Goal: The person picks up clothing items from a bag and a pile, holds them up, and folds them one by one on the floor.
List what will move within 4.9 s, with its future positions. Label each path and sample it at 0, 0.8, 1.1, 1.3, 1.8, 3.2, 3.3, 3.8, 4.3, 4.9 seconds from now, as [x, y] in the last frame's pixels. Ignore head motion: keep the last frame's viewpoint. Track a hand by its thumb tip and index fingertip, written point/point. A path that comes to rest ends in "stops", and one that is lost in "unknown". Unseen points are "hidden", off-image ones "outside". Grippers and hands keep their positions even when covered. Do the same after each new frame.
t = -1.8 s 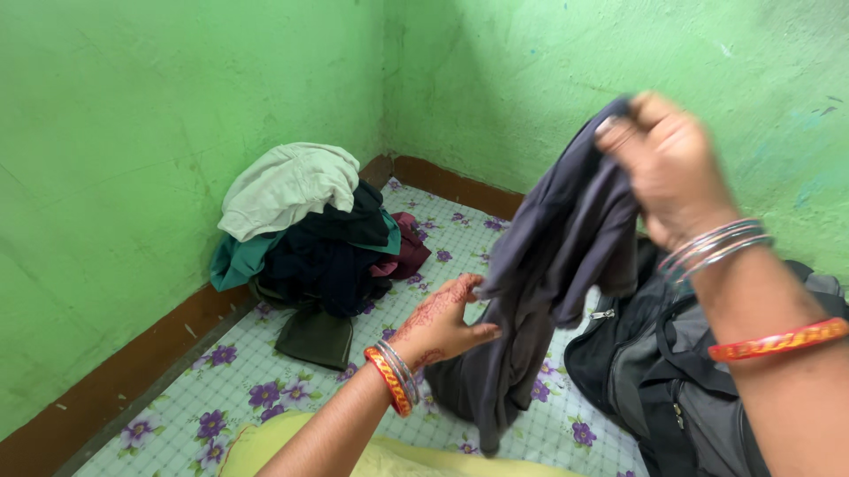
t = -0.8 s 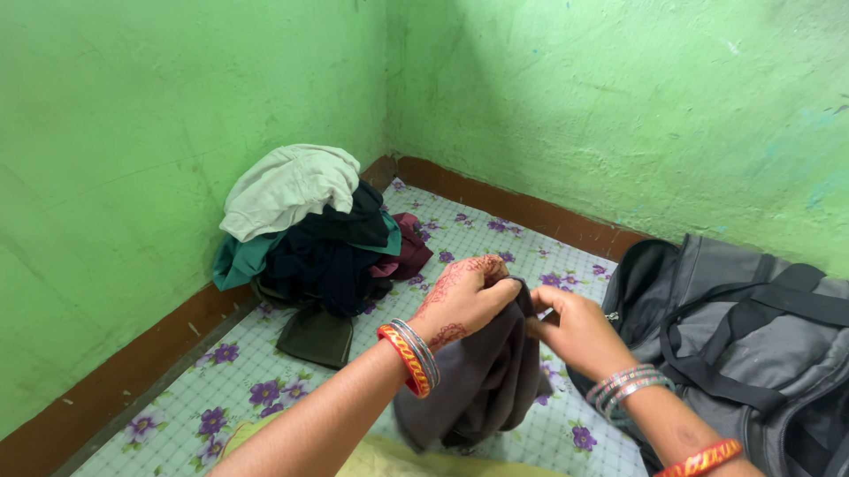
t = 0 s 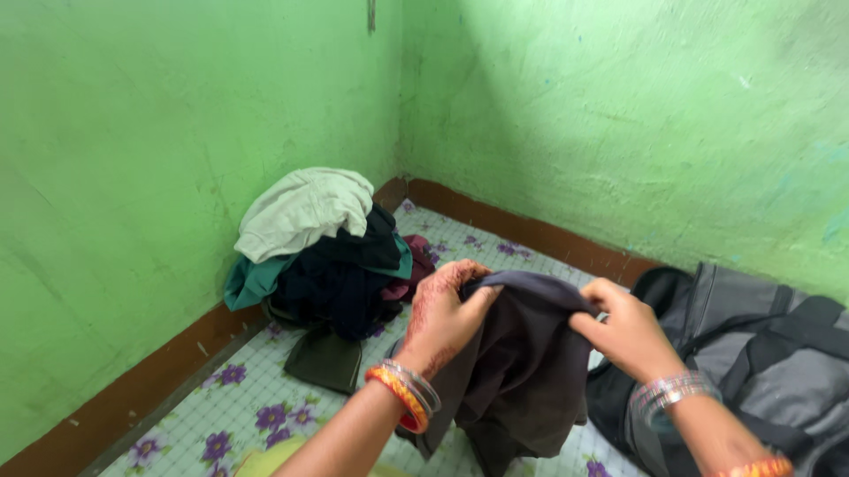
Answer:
dark gray garment: [520, 364] [495, 362] [497, 336] [497, 340] [462, 303] [512, 372] [496, 339] [481, 360] [463, 344] [398, 294]
left hand: [495, 286]/[485, 273] [489, 319]/[489, 310] [489, 306]/[468, 290] [465, 279]/[459, 272] [448, 255]/[449, 245] [452, 288]/[452, 298] [433, 275]/[434, 280] [437, 289]/[434, 292] [445, 363]/[435, 327] [399, 268]/[400, 254]
right hand: [575, 316]/[580, 304] [513, 345]/[514, 308] [532, 314]/[543, 307] [531, 352]/[553, 343] [499, 343]/[502, 328] [575, 300]/[581, 305] [576, 310]/[577, 303] [513, 284]/[514, 284] [485, 263]/[489, 270] [428, 311]/[444, 263]

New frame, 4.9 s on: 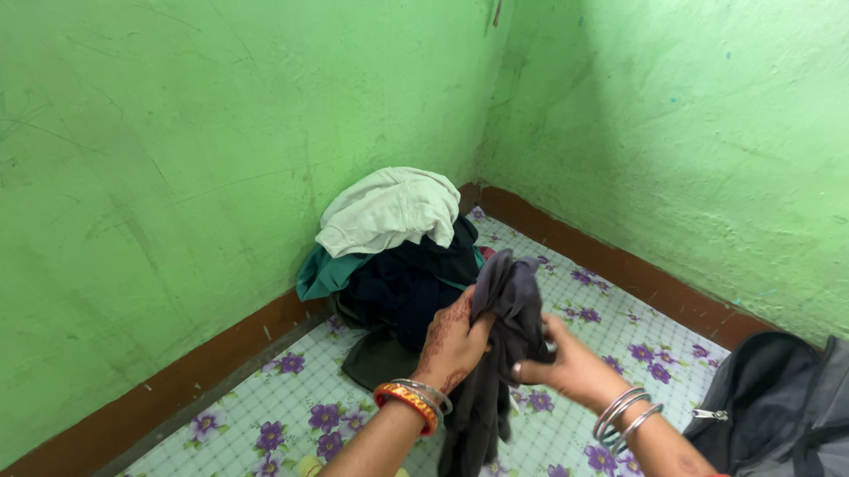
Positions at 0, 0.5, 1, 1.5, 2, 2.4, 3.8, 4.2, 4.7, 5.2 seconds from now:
dark gray garment: [497, 347] [476, 307] [388, 359] [385, 344] [363, 316] [322, 337] [285, 370] stops
gray and black duffel bag: [789, 411] [789, 411] [789, 411] [789, 411] [789, 411] [789, 411] [789, 411] [789, 411] [789, 411] outside
left hand: [492, 312]/[493, 294] [465, 279]/[463, 259] [373, 314]/[372, 282] [356, 304]/[359, 283] [323, 289]/[321, 261] [344, 351]/[333, 320] [581, 416]/[592, 375] outside/[772, 441] outside outside
right hand: [512, 362]/[533, 308] [454, 310]/[456, 313] [381, 323]/[395, 286] [366, 313]/[364, 275] [328, 294]/[316, 260] [348, 347]/[345, 307] [582, 423]/[582, 385] outside/[750, 446] outside outside

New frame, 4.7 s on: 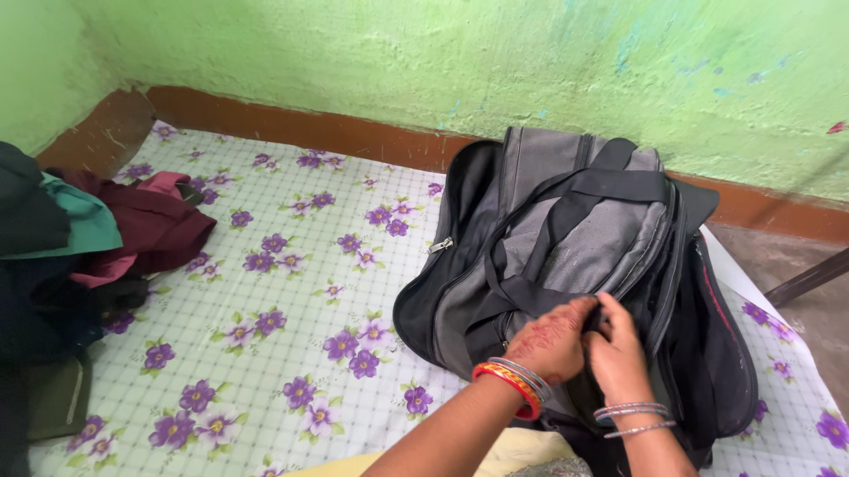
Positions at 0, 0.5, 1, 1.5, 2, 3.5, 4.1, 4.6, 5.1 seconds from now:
navy polo shirt: hidden [679, 314] [671, 282] [688, 286] [672, 280] [635, 289] [483, 284] [323, 356] [308, 365]
gray and black duffel bag: [577, 272] [592, 275] [580, 270] [594, 276] [569, 260] stops
left hand: [579, 338]/[588, 301] [599, 368]/[615, 338] [588, 378]/[602, 344] [608, 377]/[606, 343] [683, 326]/[626, 305] [586, 305]/[573, 286] [437, 298]/[424, 286] [260, 343]/[249, 323] [284, 390]/[281, 355]
right hand: [589, 331]/[601, 297] [698, 352]/[770, 355] [654, 294]/[677, 295] [684, 311]/[701, 317] [636, 322]/[647, 329] [574, 339]/[600, 300] [430, 335]/[450, 293] [299, 393]/[302, 355] [325, 428]/[322, 377]

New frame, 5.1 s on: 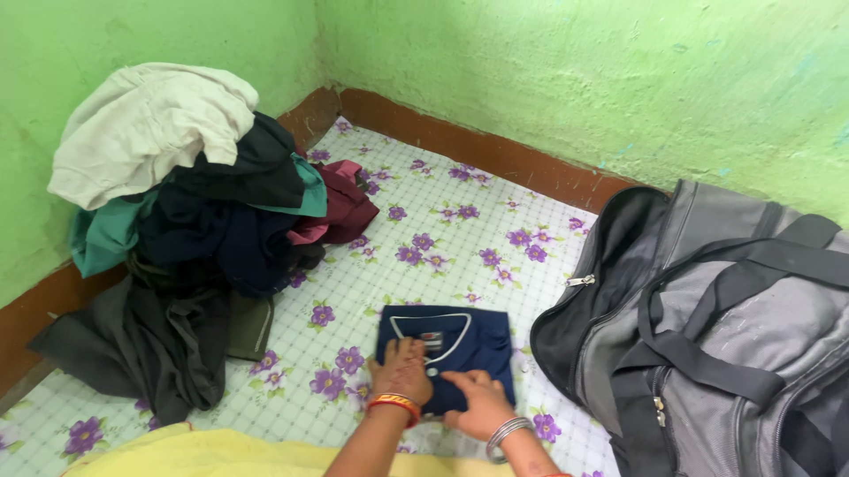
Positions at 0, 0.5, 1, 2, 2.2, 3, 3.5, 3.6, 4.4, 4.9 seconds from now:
navy polo shirt: [446, 358] [436, 357] [442, 358] [439, 374] [444, 374] [427, 332] [438, 333] [435, 335] [449, 364] [448, 361]
left hand: [423, 375]/[421, 344] [404, 371]/[413, 347] [406, 370]/[386, 329] [414, 390]/[413, 366] [410, 402]/[395, 376] [463, 419]/[462, 390] [420, 390]/[422, 357] [412, 378]/[421, 354] [403, 347]/[373, 344] [389, 324]/[378, 316]
right hand: [451, 419]/[450, 373] [443, 433]/[442, 372] [469, 388]/[464, 346] [477, 392]/[488, 343] [473, 384]/[484, 353] [498, 362]/[504, 353] [472, 403]/[466, 356] [484, 396]/[466, 358] [500, 406]/[502, 381] [499, 416]/[498, 385]

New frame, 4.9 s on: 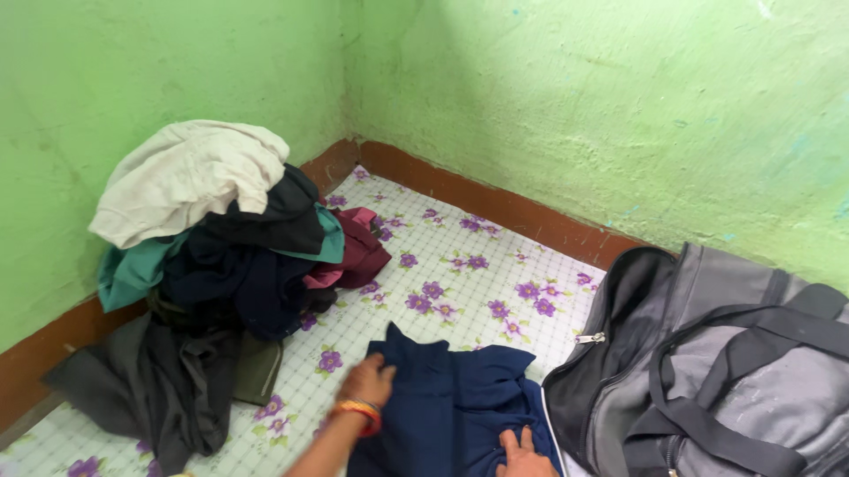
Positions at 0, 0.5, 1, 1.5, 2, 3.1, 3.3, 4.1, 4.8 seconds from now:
navy polo shirt: [451, 408] [362, 411] [360, 411] [354, 416] [360, 415] [376, 406] [372, 410] [366, 406] [362, 409]
left hand: [394, 367]/[382, 358] [338, 350]/[331, 346] outside/[422, 420] outside/[413, 437] [420, 460]/[419, 422] [481, 370]/[478, 364] [476, 450]/[475, 419] [430, 437]/[402, 396] [430, 404]/[412, 375]
right hand: [502, 470]/[502, 436] [500, 468]/[502, 434] [506, 473]/[506, 440] [545, 469]/[533, 461] [556, 443]/[560, 424] [553, 449]/[546, 425] [552, 448]/[546, 426] [542, 461]/[525, 434] [531, 461]/[516, 434]

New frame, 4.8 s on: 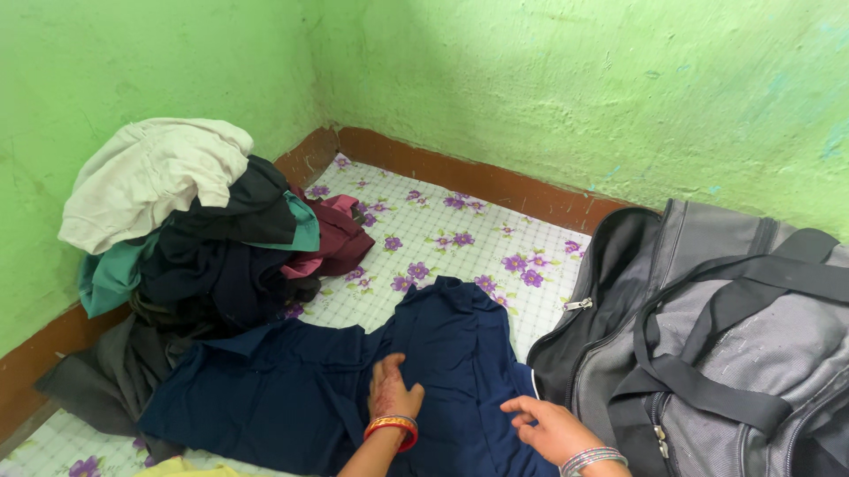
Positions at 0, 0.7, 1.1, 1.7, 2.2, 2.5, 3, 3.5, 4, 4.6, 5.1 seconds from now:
navy polo shirt: [352, 395] [354, 390] [354, 392] [354, 391] [347, 384] [356, 384] [353, 375] [364, 394] [366, 389] [326, 406] [303, 435]
left hand: [420, 385]/[400, 358] [480, 432]/[479, 424] [404, 409]/[404, 395] [447, 374]/[447, 369] [446, 428]/[426, 393] [445, 444]/[427, 398] [450, 334]/[427, 294] [445, 462]/[442, 443] [450, 476]/[453, 453] [446, 418]/[461, 399] [385, 362]/[381, 316]
right hand: [520, 433]/[505, 407] [509, 421]/[496, 366] [494, 455]/[484, 445] [461, 464]/[454, 435] [457, 360]/[455, 362] [465, 283]/[463, 277] [454, 310]/[456, 306] [487, 438]/[486, 415] [533, 447]/[552, 430] [485, 414]/[480, 383] [545, 316]/[522, 304]

